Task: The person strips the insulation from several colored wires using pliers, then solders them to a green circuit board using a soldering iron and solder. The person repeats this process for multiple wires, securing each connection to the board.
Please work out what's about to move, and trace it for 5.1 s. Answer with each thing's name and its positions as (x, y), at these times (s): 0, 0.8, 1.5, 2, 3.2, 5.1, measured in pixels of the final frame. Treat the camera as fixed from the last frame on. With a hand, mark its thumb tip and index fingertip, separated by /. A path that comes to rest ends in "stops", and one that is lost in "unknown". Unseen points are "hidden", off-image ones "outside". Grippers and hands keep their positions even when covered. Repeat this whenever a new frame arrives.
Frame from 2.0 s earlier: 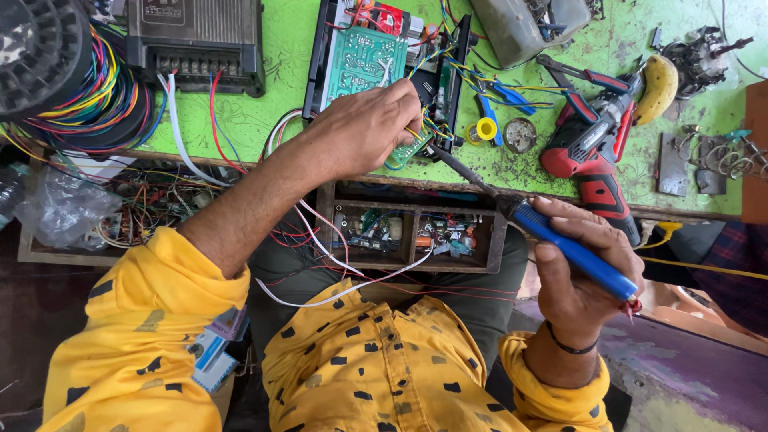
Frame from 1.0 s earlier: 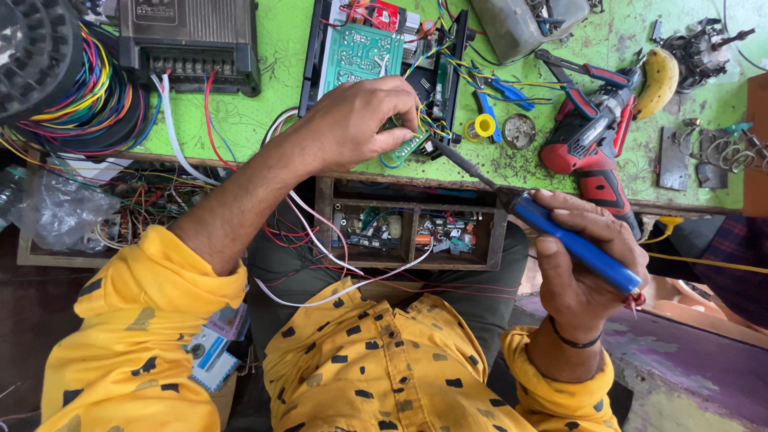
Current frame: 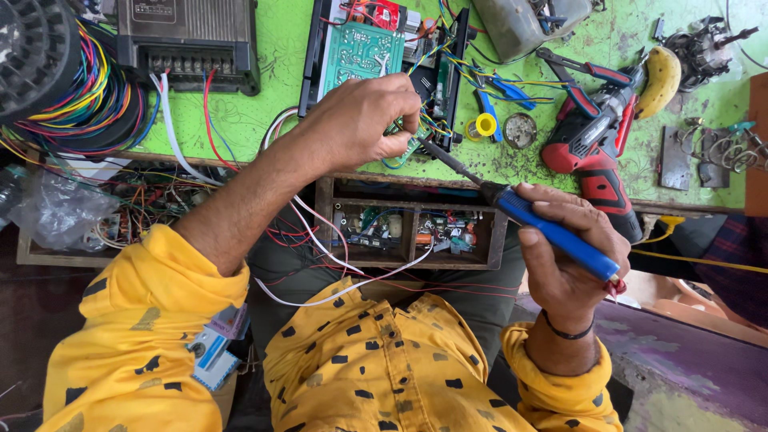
blue-handled soldering iron: (523, 211) (526, 213) (610, 231) (539, 184) (758, 191) (762, 183)
small blue wire cutters: (494, 96) (494, 96) (494, 96) (494, 96) (494, 96) (522, 180)
left hand: (405, 139)/(400, 128) (407, 141)/(404, 131) (406, 140)/(402, 126) (413, 142)/(411, 126) (354, 23)/(367, 21) (500, 106)/(495, 99)
right hand: (523, 224)/(540, 208) (523, 227)/(543, 210) (598, 259)/(627, 241) (468, 209)/(483, 192) outside (507, 186)/(510, 169)

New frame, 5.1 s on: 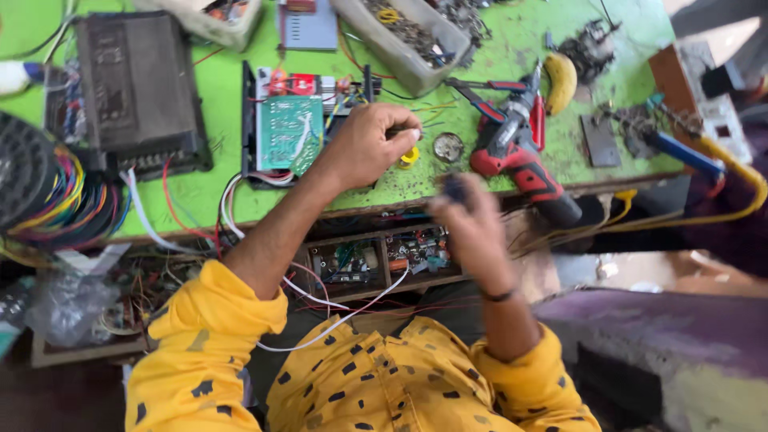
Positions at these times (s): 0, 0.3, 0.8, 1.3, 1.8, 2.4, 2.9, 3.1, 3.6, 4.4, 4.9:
small blue wire cutters: (456, 190) (428, 190) (425, 186) (422, 188) (510, 80) (504, 73) (499, 67) stops
red and black pliers: (482, 95) (482, 95) (482, 95) (482, 95) (482, 95) (474, 76) (560, 161) (480, 305) (485, 230) (469, 163) (447, 181)
short yellow wire: hidden (414, 158) (413, 158) (356, 104) (289, 42) (321, 36) (348, 31) (377, 52) (370, 67) hidden hidden
left hand: (416, 133)/(414, 128) (411, 153)/(405, 153) (413, 157)/(407, 154) (415, 157)/(409, 153) (292, 44)/(297, 41) (331, 49)/(330, 44) (347, 36)/(342, 39) (367, 59)/(361, 60) (365, 76)/(365, 76) (402, 129)/(403, 120) (380, 117)/(385, 111)
right hand: (449, 198)/(450, 183) (409, 201)/(423, 172) (407, 197)/(416, 166) (407, 193)/(410, 183) (487, 90)/(510, 59) (478, 89)/(483, 72) (567, 178)/(552, 164) (502, 315)/(487, 255) (495, 248)/(483, 239) (454, 172)/(452, 168) (438, 186)/(438, 174)

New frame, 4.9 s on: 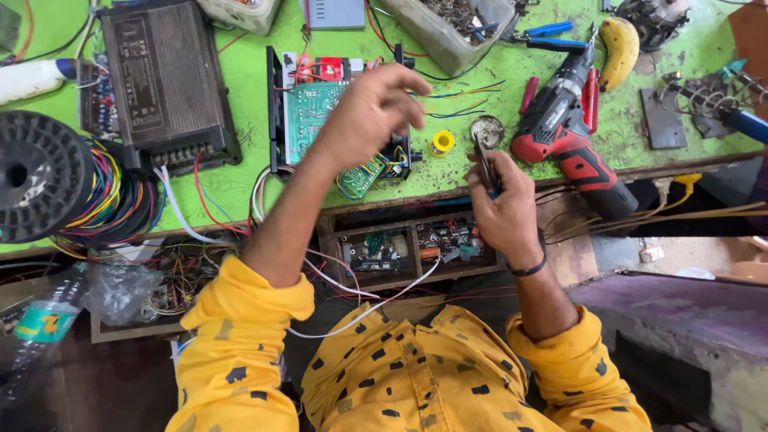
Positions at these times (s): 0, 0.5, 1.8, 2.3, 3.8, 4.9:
red and black pliers: (486, 170) (456, 158) (452, 152) (458, 162) (440, 138) (440, 134)
short yellow wire: hidden (429, 134) hidden (416, 98) hidden hidden
left hand: (413, 101)/(419, 94) (429, 138)/(431, 133) (416, 105)/(413, 113) (412, 106)/(419, 93) (416, 112)/(413, 116) (413, 102)/(414, 109)
right hand: (475, 174)/(475, 160) (452, 178)/(458, 142) (426, 169)/(417, 154) (446, 181)/(450, 152) (429, 158)/(433, 153) (427, 153)/(438, 138)

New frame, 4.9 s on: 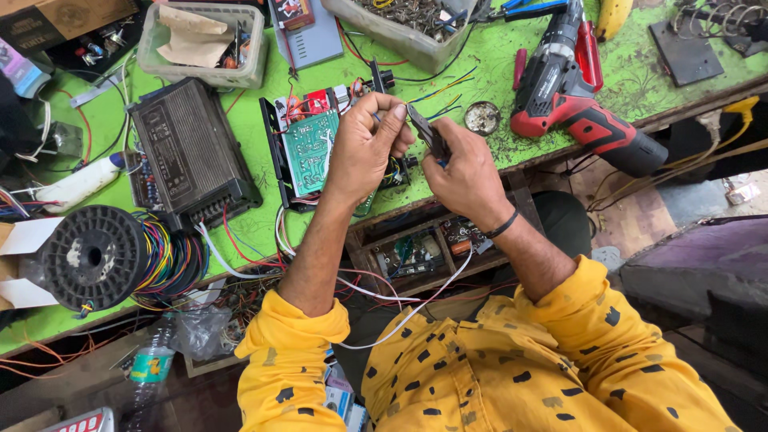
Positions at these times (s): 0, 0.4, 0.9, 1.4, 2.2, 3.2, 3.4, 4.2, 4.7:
red and black pliers: (428, 134) (428, 136) (538, 36) (531, 40) (521, 47) stops
small round flux tin: (482, 118) (482, 118) (482, 118) (482, 118) (479, 96) (428, 101) (447, 78) (417, 104) (423, 88)
short yellow wire: hidden hidden (375, 105) (357, 101) (394, 77) (390, 90) (393, 83) (398, 81) (400, 88)
left hand: (402, 109)/(406, 114) (404, 109)/(405, 117) (382, 112)/(382, 95) (353, 113)/(356, 101) (405, 90)/(407, 82) (404, 98)/(403, 99) (394, 92)/(396, 89) (397, 89)/(396, 104) (401, 92)/(404, 109)
right hand: (429, 153)/(435, 136) (429, 155)/(433, 150) (519, 51)/(538, 38) (467, 103)/(482, 59) (470, 109)/(492, 68) (425, 130)/(437, 70) (443, 105)/(463, 42) (415, 135)/(428, 68) (425, 115)/(434, 52)

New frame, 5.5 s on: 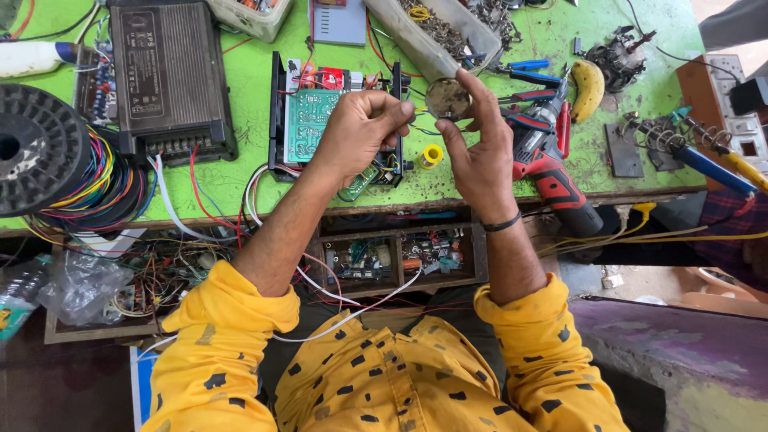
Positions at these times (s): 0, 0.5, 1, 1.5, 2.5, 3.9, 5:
blue-handled soldering iron: (694, 158) (694, 158) (694, 158) (694, 158) hidden hidden (679, 147)
small round flux tin: (448, 100) (435, 107) (483, 175) stops
short yellow wire: (418, 113) (422, 112) (400, 90) (342, 94) (344, 150) (318, 148) (330, 135)
small green circuit board: (360, 184) (360, 184) (360, 184) (360, 184) (359, 166) (353, 169) (353, 169)
left hand: (412, 107)/(411, 123) (418, 107)/(410, 130) (395, 103)/(400, 104) (335, 109)/(336, 102) (339, 151)/(343, 144) (332, 153)/(328, 150) (345, 145)/(339, 137)
right hand: (438, 124)/(463, 71) (430, 134)/(442, 82) (491, 113)/(496, 105) (445, 146)/(449, 128) (357, 201)/(380, 170) (370, 218)/(387, 182) (711, 137)/(708, 124)

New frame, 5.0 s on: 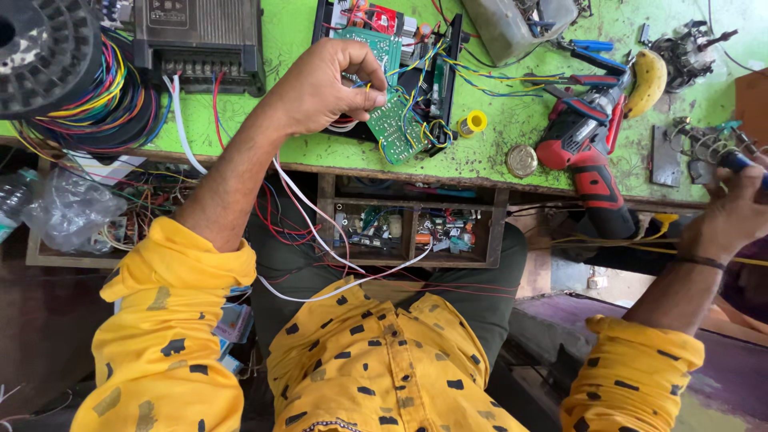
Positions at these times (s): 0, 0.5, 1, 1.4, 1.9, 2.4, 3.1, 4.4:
blue-handled soldering iron: (742, 166) (701, 280) (496, 197) (439, 170) (433, 168) (437, 170) (438, 174) (458, 168)
short yellow wire: (368, 86) (372, 90) (384, 90) stops
left hand: (383, 101)/(378, 92) (386, 105)/(379, 95) (394, 104)/(388, 91) stops
right hand: (761, 160)/(759, 146) (726, 316)/(715, 298) (561, 236)/(587, 206) (513, 207)/(535, 180) (502, 199)/(521, 176) (504, 200)/(523, 177) (493, 197)/(511, 183) (538, 218)/(570, 197)

